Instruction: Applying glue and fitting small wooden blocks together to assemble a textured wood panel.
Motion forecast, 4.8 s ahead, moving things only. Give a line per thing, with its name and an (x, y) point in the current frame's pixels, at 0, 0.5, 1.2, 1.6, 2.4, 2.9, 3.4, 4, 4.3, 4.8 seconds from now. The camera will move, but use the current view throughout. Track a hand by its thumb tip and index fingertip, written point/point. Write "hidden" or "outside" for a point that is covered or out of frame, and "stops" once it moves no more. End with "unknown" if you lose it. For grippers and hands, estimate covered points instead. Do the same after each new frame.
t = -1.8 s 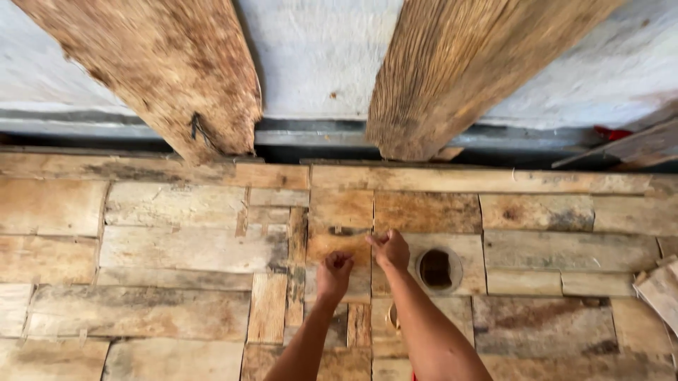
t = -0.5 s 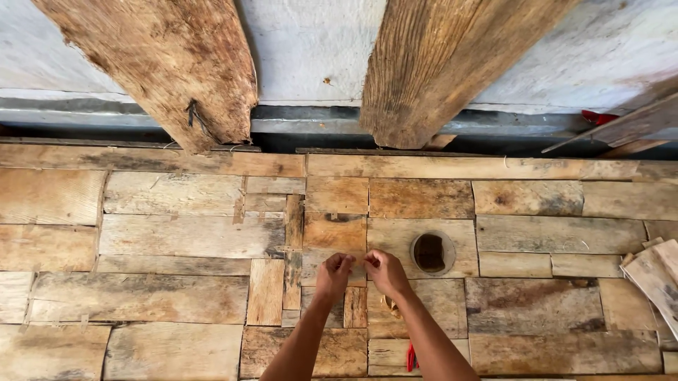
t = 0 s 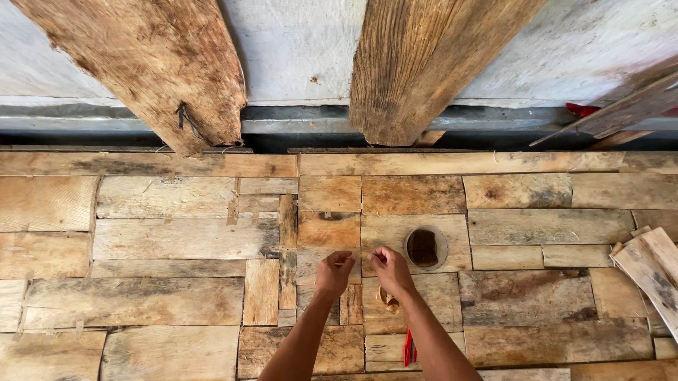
short strip of brown tape: (362, 256) (364, 245) (365, 244) (362, 243) stops
left hand: (353, 256)/(349, 254) (356, 244)/(353, 247) (353, 245)/(351, 247) (354, 246)/(351, 247) (353, 245)/(349, 248) (354, 249)/(350, 251) (350, 243)/(349, 248) (350, 243)/(351, 248) (349, 239)/(348, 244) (353, 245)/(349, 248)
right hand: (369, 258)/(370, 261) (368, 247)/(371, 250) (371, 245)/(376, 244) (366, 241)/(375, 246) (365, 239)/(377, 245) (358, 242)/(376, 245) stops

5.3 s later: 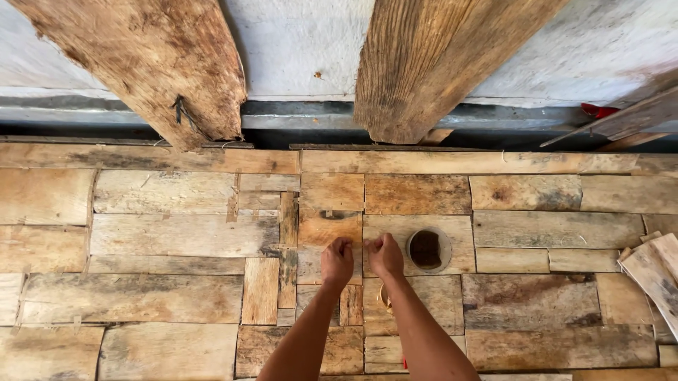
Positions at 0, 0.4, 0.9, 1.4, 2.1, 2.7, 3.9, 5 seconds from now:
left hand: (348, 243)/(350, 243) (348, 252)/(351, 246) (340, 271)/(356, 247) (339, 274)/(354, 247) (345, 270)/(355, 254) (347, 271)/(356, 252) (352, 276)/(356, 240) (357, 270)/(357, 239)
right hand: (365, 242)/(377, 248) (411, 255)/(421, 247) (383, 259)/(379, 241) (377, 264)/(358, 243) (371, 265)/(363, 247) (385, 272)/(357, 243) (373, 278)/(368, 241) (371, 276)/(366, 239)

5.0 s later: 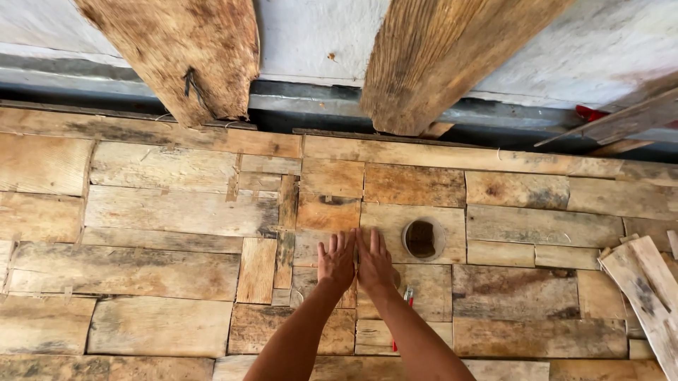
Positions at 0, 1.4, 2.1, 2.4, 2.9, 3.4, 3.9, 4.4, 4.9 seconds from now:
roll of brown paper tape: (395, 278) (395, 278) (395, 278) (393, 282) (406, 287) (431, 307) (437, 306) (428, 305) (428, 304)
long strip of brown tape: hidden hidden hidden hidden hidden hidden (487, 305) (491, 299) (461, 311)
left hand: (350, 258)/(351, 228) (339, 294)/(329, 306) (373, 299)/(364, 285) (382, 298)/(381, 289) (422, 310)/(412, 287) (459, 332)/(443, 321) (466, 304)/(453, 308) (466, 322)/(440, 319) (465, 317)/(440, 319)
right hand: (363, 264)/(360, 227) (398, 287)/(407, 286) (390, 303)/(397, 301) (400, 284)/(413, 264) (412, 292)/(419, 277) (460, 300)/(460, 283) (496, 294)/(497, 281) (459, 309)/(450, 305) (458, 309)/(455, 313)

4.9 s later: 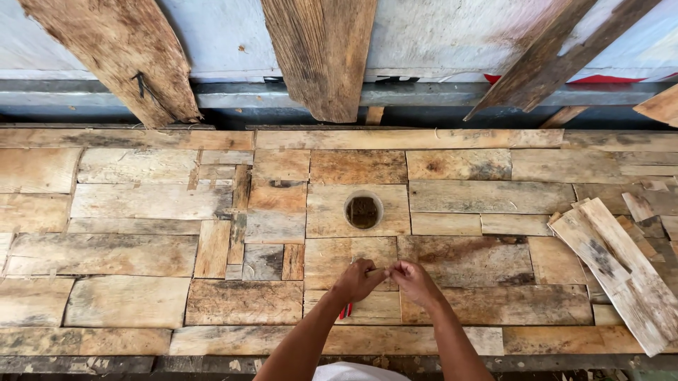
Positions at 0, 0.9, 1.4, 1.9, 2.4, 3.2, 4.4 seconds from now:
roll of brown paper tape: (372, 274) (379, 270) (388, 274) stops
long strip of brown tape: (390, 272) (406, 287) (405, 265) (385, 235) (380, 233) (366, 214) (363, 209)
left hand: (388, 274)/(371, 280) (389, 281)/(377, 266) (386, 264)/(386, 260) (384, 247)/(390, 257) (372, 241)/(378, 245) (357, 226)/(356, 239) (355, 222)/(351, 238)
right hand: (388, 271)/(387, 276) (403, 263)/(399, 269) (408, 249)/(402, 244) (394, 233)/(390, 223) (389, 233)/(380, 242) (367, 211)/(371, 212) (353, 220)/(382, 203)

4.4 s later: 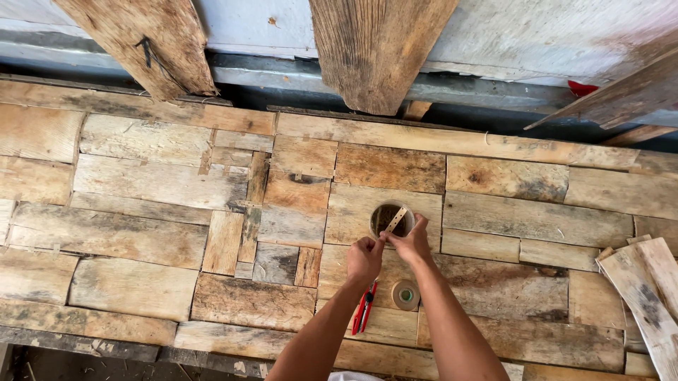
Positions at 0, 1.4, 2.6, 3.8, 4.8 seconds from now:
long strip of brown tape: (394, 221) (393, 225) (405, 226) (393, 221) (367, 257)
left hand: (384, 237)/(377, 253) (390, 252)/(393, 257) (391, 247)/(395, 252) (378, 237)/(371, 252) (351, 273)/(346, 288)
right hand: (381, 232)/(417, 214) (416, 230)/(426, 227) (421, 237)/(422, 230) (382, 230)/(418, 224) (399, 226)/(420, 230)

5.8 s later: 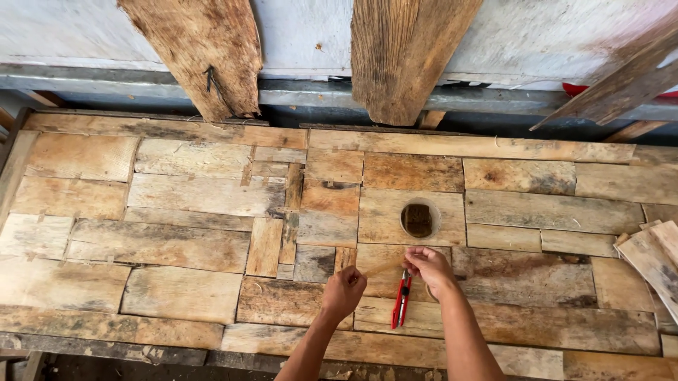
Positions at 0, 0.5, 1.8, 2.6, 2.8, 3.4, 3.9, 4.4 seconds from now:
long strip of brown tape: (385, 267) (346, 259) (337, 240) (339, 239) (338, 240) stops
left hand: (365, 277)/(357, 284) (322, 266)/(318, 269) (311, 237)/(310, 239) (313, 236)/(312, 238) (313, 236)/(312, 239) (312, 236)/(310, 240) (312, 234)/(309, 236) (311, 235)/(307, 234)
right hand: (409, 253)/(407, 251) (371, 253)/(372, 255) (359, 238)/(362, 243) (359, 239)/(363, 243) (358, 238)/(365, 242) (361, 237)/(370, 242) (353, 237)/(371, 240) (352, 237)/(371, 240)

